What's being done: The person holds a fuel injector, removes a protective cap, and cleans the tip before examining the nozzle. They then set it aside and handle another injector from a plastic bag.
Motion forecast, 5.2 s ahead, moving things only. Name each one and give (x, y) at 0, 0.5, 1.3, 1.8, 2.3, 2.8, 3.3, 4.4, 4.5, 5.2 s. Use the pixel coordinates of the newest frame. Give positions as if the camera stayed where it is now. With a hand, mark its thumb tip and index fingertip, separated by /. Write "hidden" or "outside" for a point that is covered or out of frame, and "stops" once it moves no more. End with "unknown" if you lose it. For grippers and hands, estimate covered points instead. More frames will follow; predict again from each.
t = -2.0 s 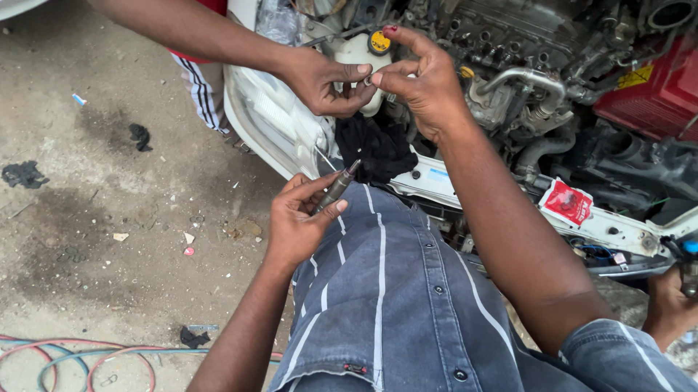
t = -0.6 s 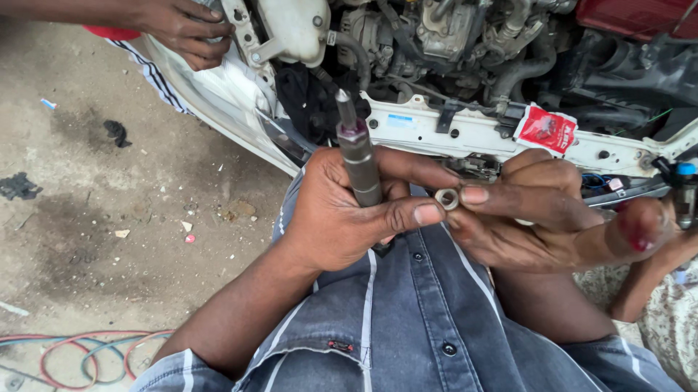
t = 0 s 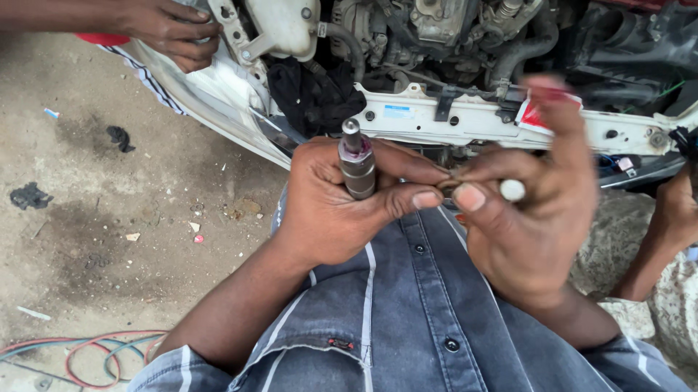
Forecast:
metal fuel injector: (358, 172) (364, 171) (388, 171) (412, 193) (413, 193) (418, 208) (418, 208) (421, 169) (422, 171) (430, 174)
small copper washer: (448, 187) (450, 188) (483, 152) (489, 161) (473, 169) (484, 200) (461, 204) (446, 134) (448, 136) (458, 144)
small white protective cap: (513, 191) (499, 185) (547, 191) (578, 195) (561, 212) (549, 203) (536, 193) hidden hidden hidden
left hand: (434, 198)/(431, 185) (440, 200)/(440, 176) (440, 192)/(440, 177) (439, 213)/(435, 196) (438, 210)/(433, 199) (441, 228)/(450, 203) (440, 227)/(454, 199) (416, 113)/(453, 176) (418, 117)/(452, 178) (433, 126)/(459, 184)
right hand: (475, 205)/(507, 135) (478, 186)/(482, 104) (508, 159)/(544, 80) (489, 174)/(519, 167) (482, 185)/(516, 159) (486, 217)/(513, 205) (471, 210)/(656, 88) (467, 278)/(490, 120) (460, 278)/(485, 118) (495, 293)/(529, 109)

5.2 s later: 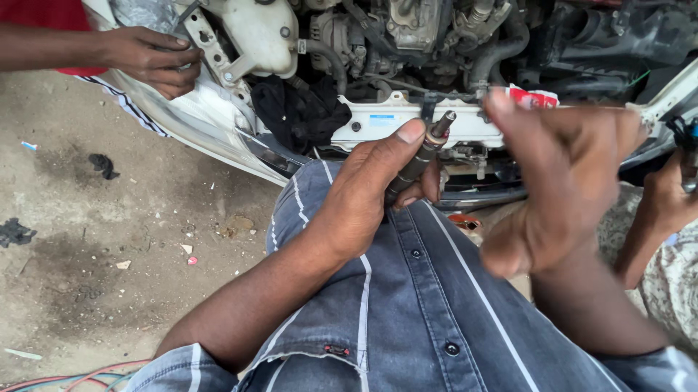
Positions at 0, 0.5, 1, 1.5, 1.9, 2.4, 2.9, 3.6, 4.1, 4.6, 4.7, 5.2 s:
metal fuel injector: (411, 170) (413, 194) (413, 199) (419, 203) (438, 193) (439, 175) (429, 177) (431, 177) (430, 167) (428, 163) (428, 164) (422, 175)
small copper washer: (435, 138) (446, 161) (449, 175) (453, 165) (456, 166) (464, 165) (473, 163) (474, 169) (465, 156) (465, 155) (462, 160) (455, 164)
small white protective cap: hidden hidden (499, 149) (494, 145) (489, 147) (518, 137) (521, 170) (532, 166) (539, 163) (516, 180) (508, 165) (532, 150)
left hand: (409, 123)/(440, 178) (426, 137)/(442, 202) (427, 148)/(440, 213) (432, 161)/(449, 206) (433, 168)/(448, 204) (457, 192)/(470, 164) (451, 197)/(451, 150) (457, 205)/(448, 157) (450, 190)/(442, 144) (443, 177)/(433, 135) (443, 178)/(433, 137) (443, 201)/(440, 151)
right hand: (479, 280)/(498, 99) (531, 286)/(454, 168) (591, 275)/(461, 186) (562, 277)/(451, 184) (591, 268)/(459, 190) (573, 269)/(472, 160) (496, 294)/(450, 176) (537, 260)/(488, 152) (455, 253)/(489, 143) (467, 275)/(468, 173) (466, 271)/(473, 172) (523, 267)/(491, 173)

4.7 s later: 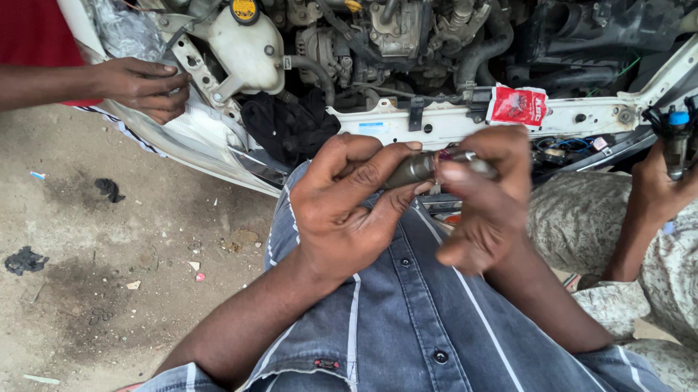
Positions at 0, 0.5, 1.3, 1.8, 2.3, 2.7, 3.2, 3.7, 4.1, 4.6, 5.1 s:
metal fuel injector: (406, 171) (400, 182) (398, 181) (391, 182) (373, 131) (366, 118) (424, 110) (454, 148) (465, 170) (459, 143) (458, 151)
small copper washer: (437, 164) (431, 169) (433, 166) (419, 161) (348, 38) (311, 23) (339, 49) (337, 160) hidden hidden hidden
small white protective cap: (481, 168) (499, 152) (497, 162) (498, 165) (440, 135) (435, 188) hidden hidden hidden (556, 146) (499, 158)
left hand: (422, 184)/(407, 144) (422, 206)/(416, 158) (424, 203)/(415, 154) (420, 199)/(413, 155) (351, 97)/(389, 69) (334, 86)/(361, 52) (384, 105)/(395, 67) (313, 143)/(355, 146) (380, 209)/(388, 190) (423, 187)/(430, 160) (405, 200)/(418, 196)
right hand: (448, 274)/(448, 176) (499, 267)/(463, 177) (478, 263)/(448, 179) (428, 237)/(438, 156) (450, 138)/(437, 109) (397, 212)/(439, 126) (475, 161)/(537, 98) (497, 167)/(548, 74) (510, 172)/(574, 63) (485, 186)/(622, 24) (453, 169)/(514, 40)

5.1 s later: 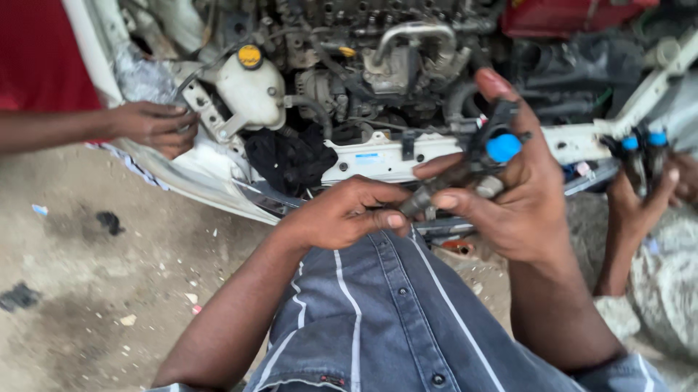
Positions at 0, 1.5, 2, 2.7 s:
metal fuel injector: (453, 180) (356, 111) (337, 116) (397, 133)
small white protective cap: (489, 187) hidden (446, 210) (456, 157)
left hand: (404, 224)/(416, 219) (359, 150)/(395, 160) (344, 153)/(384, 155) (382, 191)/(384, 185)
right hand: (447, 197)/(498, 84) (411, 288)/(458, 187) (394, 286)/(418, 194) (413, 178)/(421, 121)

